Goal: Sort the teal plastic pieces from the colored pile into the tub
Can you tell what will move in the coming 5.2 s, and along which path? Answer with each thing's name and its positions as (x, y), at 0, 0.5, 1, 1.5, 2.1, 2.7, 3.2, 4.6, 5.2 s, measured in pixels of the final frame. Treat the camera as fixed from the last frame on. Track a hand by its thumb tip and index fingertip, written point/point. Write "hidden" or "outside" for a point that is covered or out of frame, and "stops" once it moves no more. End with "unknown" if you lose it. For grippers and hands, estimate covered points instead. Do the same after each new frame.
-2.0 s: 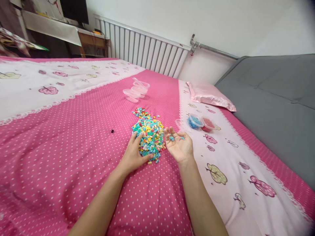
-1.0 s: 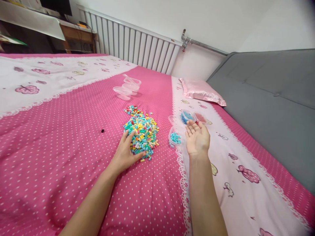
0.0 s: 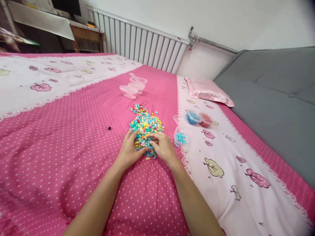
second handful of teal plastic pieces: hidden hidden hidden hidden hidden hidden (146, 135) (137, 132) (137, 132)
left hand: (147, 146)/(140, 130) (147, 146)/(140, 130) (147, 147)/(140, 130) (147, 143)/(138, 129) (127, 129)/(137, 126) (119, 126)/(139, 126) (118, 127)/(145, 131) (112, 127)/(135, 127) (113, 127)/(135, 127)
right hand: (152, 142)/(146, 137) (152, 142)/(146, 139) (152, 141)/(148, 139) (154, 137)/(152, 135) (157, 133)/(157, 131) (157, 133)/(158, 131) (151, 135)/(147, 131) (153, 140)/(150, 138) (154, 140)/(151, 136)

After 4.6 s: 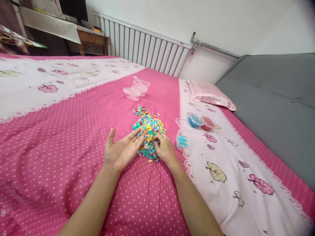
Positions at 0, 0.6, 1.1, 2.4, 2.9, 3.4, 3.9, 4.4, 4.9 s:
second handful of teal plastic pieces: (140, 134) (140, 134) (139, 134) (139, 138) (137, 137) (137, 137) (138, 137) (145, 144) (134, 138)
left hand: (117, 128)/(138, 129) (117, 128)/(138, 128) (117, 128)/(139, 129) (119, 129)/(141, 130) (117, 128)/(138, 129) (117, 129)/(137, 129) (118, 129)/(140, 130) (129, 131)/(149, 134) (114, 129)/(136, 129)
right hand: (156, 142)/(152, 140) (156, 142)/(154, 138) (157, 141)/(153, 138) (164, 145)/(159, 141) (161, 156)/(160, 151) (162, 157)/(158, 155) (161, 154)/(158, 152) (155, 139)/(150, 132) (156, 167)/(156, 160)

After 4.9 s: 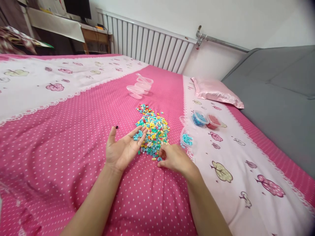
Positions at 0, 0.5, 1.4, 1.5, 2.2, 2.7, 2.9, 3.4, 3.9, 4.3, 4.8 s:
second handful of teal plastic pieces: (138, 136) (141, 137) hidden hidden (198, 136) hidden hidden hidden hidden hidden hidden
left hand: (117, 126)/(140, 127) (120, 127)/(143, 127) (150, 142)/(155, 129) (157, 145)/(157, 130) (113, 171)/(110, 145) (113, 173)/(109, 149) (114, 174)/(110, 150) (112, 172)/(110, 157) (112, 164)/(109, 158) (110, 161)/(106, 157) (109, 160)/(105, 156)
right hand: (160, 164)/(160, 158) (164, 155)/(161, 153) (160, 136)/(154, 129) (160, 138)/(155, 131) (215, 129)/(201, 126) (226, 148)/(215, 146) (217, 175)/(220, 170) (213, 174)/(221, 170) (213, 176)/(222, 172) (215, 175)/(223, 171) (222, 174)/(227, 168)

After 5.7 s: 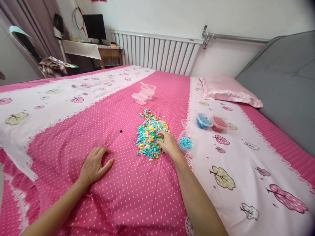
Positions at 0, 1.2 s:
left hand: (113, 159)/(110, 154) (124, 133)/(126, 127)
right hand: (158, 142)/(158, 134) (159, 133)/(157, 133)

